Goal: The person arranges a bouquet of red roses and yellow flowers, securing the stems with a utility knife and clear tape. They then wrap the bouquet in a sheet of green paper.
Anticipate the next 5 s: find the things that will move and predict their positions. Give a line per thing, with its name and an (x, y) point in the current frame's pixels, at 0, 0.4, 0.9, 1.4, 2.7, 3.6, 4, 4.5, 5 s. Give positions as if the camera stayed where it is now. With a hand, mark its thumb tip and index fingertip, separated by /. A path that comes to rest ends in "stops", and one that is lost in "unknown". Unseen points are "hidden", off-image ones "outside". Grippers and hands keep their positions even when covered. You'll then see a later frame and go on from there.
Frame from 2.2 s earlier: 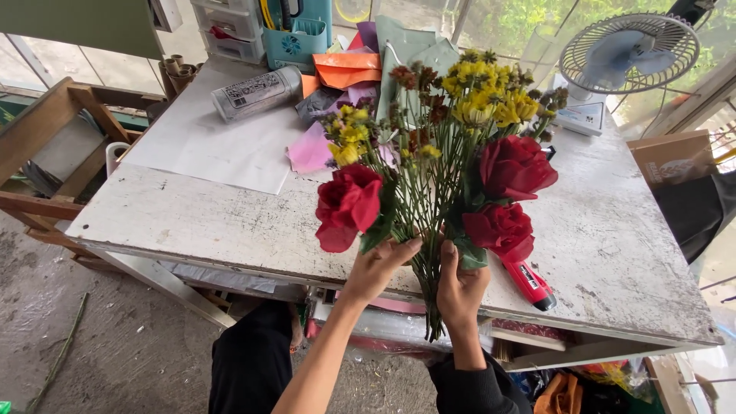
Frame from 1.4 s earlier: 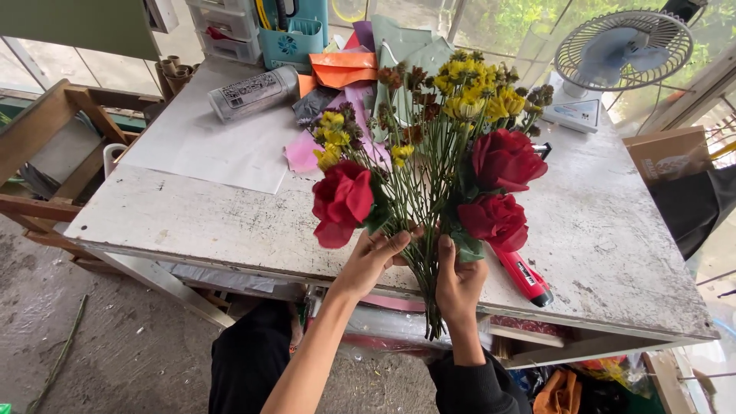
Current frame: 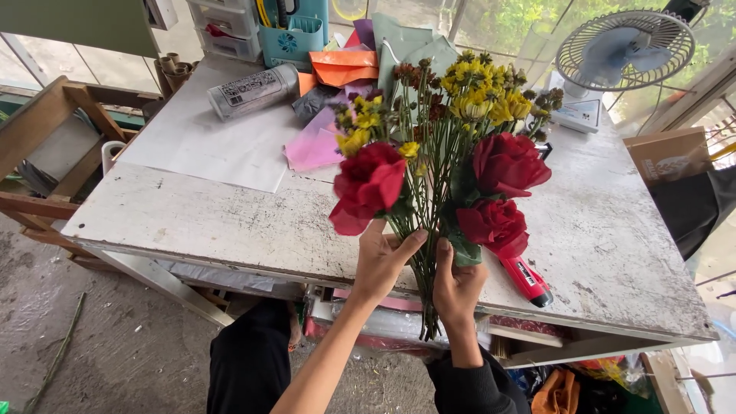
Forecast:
bouquet of red roses and yellow flowers: (437, 175) (435, 176) (431, 175) (432, 176) (418, 176) stops
left hand: (428, 232)/(410, 207) (422, 228)/(405, 213) (412, 231)/(416, 241) (423, 218)/(404, 204) (420, 224)/(414, 227) (423, 224)/(419, 234) (427, 225)/(423, 234) (429, 225)/(422, 239) (428, 226)/(416, 241)
right hand: (446, 244)/(439, 268) (445, 243)/(435, 265) (443, 243)/(434, 257) (443, 242)/(434, 249) (432, 236)/(463, 233) (437, 236)/(446, 242) (443, 238)/(448, 238) (435, 238)/(436, 253) (441, 237)/(447, 248)

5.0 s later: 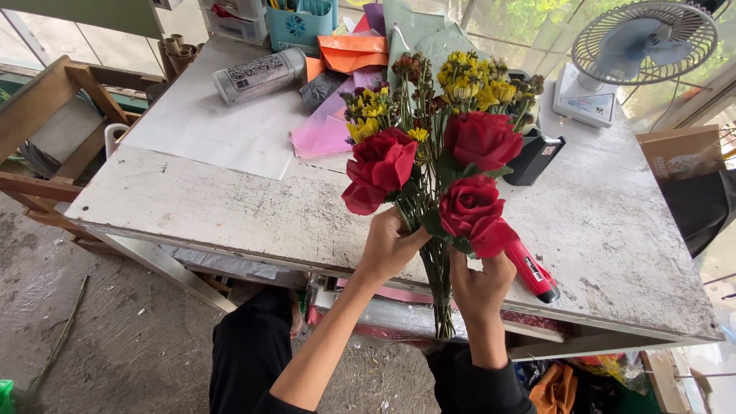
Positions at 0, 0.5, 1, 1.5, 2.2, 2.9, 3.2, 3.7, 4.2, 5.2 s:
right hand: (453, 231)/(459, 242) (463, 231)/(457, 242) (467, 213)/(464, 203) (475, 211)/(474, 197) (474, 205)/(469, 196) (470, 201)/(461, 193) (464, 204)/(464, 200) (458, 209)/(460, 198) (457, 203)/(457, 196) (454, 230)/(463, 210)

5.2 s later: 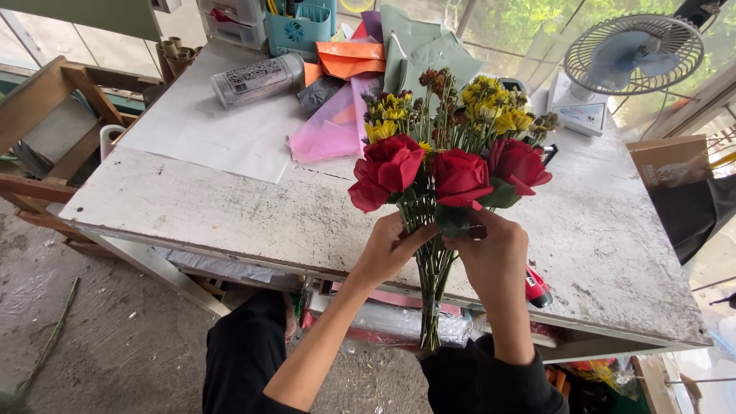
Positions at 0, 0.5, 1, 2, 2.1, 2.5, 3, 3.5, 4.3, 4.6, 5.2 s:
bouquet of red roses and yellow flowers: (442, 184) (444, 180) (447, 182) (459, 168) (459, 165) (452, 172) (455, 172) (440, 165) (397, 179) (401, 177) (384, 178)
left hand: (441, 222)/(423, 242) (433, 232)/(435, 231) (435, 227)/(447, 197) (428, 225)/(432, 196) (432, 227)/(446, 201) (436, 236)/(435, 246) (438, 241)/(447, 232) (441, 266)/(418, 211) (449, 224)/(451, 228) (451, 218)/(443, 226) (434, 208)/(424, 215)
right hand: (450, 235)/(458, 215) (493, 233)/(503, 228) (457, 248)/(473, 215) (433, 286)/(467, 255) (433, 285)/(463, 262) (433, 284)/(464, 261) (435, 279)/(457, 257) (447, 268)/(453, 257) (460, 252)/(467, 240) (459, 246)/(465, 230) (561, 246)/(556, 234)

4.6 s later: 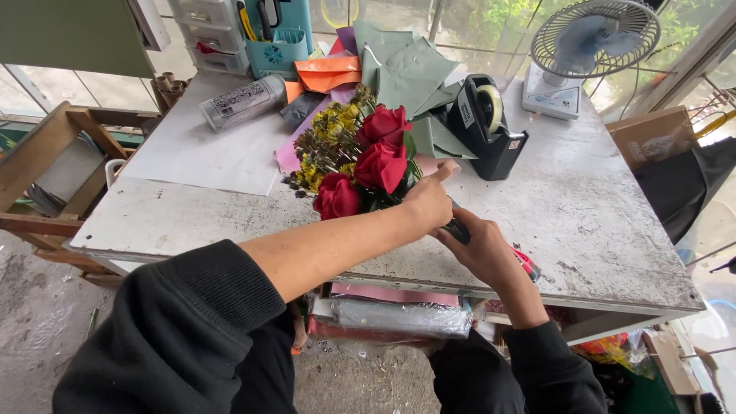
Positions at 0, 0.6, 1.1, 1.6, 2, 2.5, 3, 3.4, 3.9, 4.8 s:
bouquet of red roses and yellow flowers: (374, 175) (364, 179) (362, 181) (403, 192) (400, 187) (404, 176) (408, 179) (411, 179) (409, 190) (404, 196)
red utility knife: (524, 263) (524, 263) (516, 228) (547, 233) (547, 233) (547, 233) (547, 233) (547, 233) (547, 233) (568, 195)
left hand: (424, 208)/(419, 217) (413, 202)/(406, 210) (423, 198)/(411, 208) (455, 214)/(451, 218) (448, 222)/(451, 218) (441, 234)/(467, 193) (437, 204)/(445, 203) (438, 212)/(449, 200) (447, 223)/(456, 209) (449, 209)/(448, 210)
right hand: (432, 233)/(439, 218) (526, 222)/(525, 213) (528, 247)/(536, 233) (460, 241)/(472, 203) (458, 233)/(466, 212) (459, 228)/(468, 212) (462, 229)/(473, 212) (466, 227)/(476, 210) (468, 232)/(474, 217) (576, 201)/(586, 209)

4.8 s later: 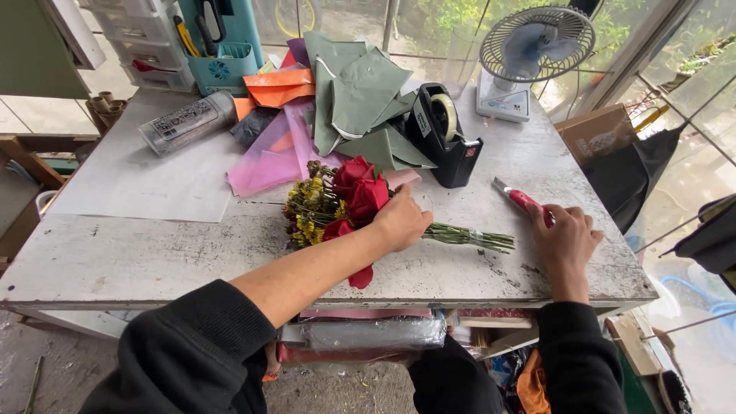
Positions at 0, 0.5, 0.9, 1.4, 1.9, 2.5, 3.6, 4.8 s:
bouquet of red roses and yellow flowers: (366, 213) (374, 212) (372, 211) (376, 212) (386, 207) (388, 205) (397, 203) (396, 202)
red utility knife: (524, 202) (521, 156) (530, 169) stops
left hand: (412, 223)/(412, 223) (413, 221)/(417, 221) (410, 221)/(416, 219) (409, 222)/(422, 218) (407, 223)/(435, 212) (412, 217)/(435, 209) (428, 211)/(440, 205) (449, 214)/(444, 201)
right hand: (533, 205)/(543, 211) (498, 146)/(524, 139) (445, 155)/(471, 150) (481, 149)/(492, 153) (473, 153)/(480, 161) (488, 147)/(494, 158) (481, 270)/(477, 279) (474, 264)/(469, 272)

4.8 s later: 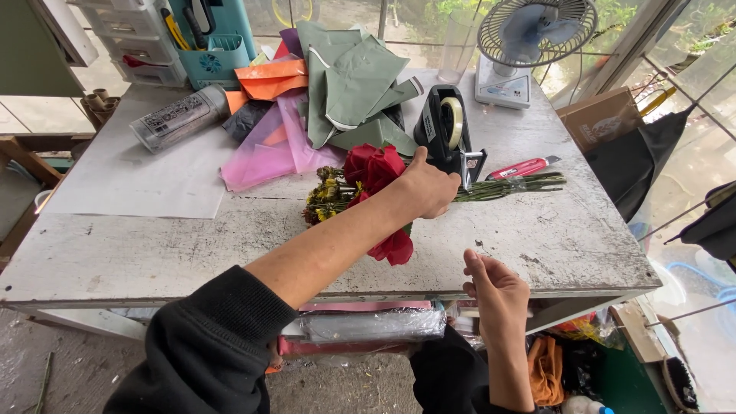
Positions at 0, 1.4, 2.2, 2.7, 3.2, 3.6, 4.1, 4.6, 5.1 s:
bouquet of red roses and yellow flowers: (391, 193) (397, 203) (394, 204) (395, 205) (400, 205) (401, 205) stops
left hand: (445, 204)/(440, 191) (449, 216)/(450, 195) (447, 219)/(451, 195) (445, 219)/(450, 198) (453, 222)/(459, 197) (454, 214)/(457, 208) (452, 221)/(459, 203) (451, 226)/(460, 206) (454, 227)/(459, 210)
right hand: (469, 255)/(465, 263) (466, 184)/(469, 174) (467, 183)/(464, 178) (475, 178)/(466, 173) (491, 185)/(485, 174) (507, 176)/(500, 185) (473, 188)/(477, 183) (477, 180)/(478, 173) (494, 208)/(485, 205)

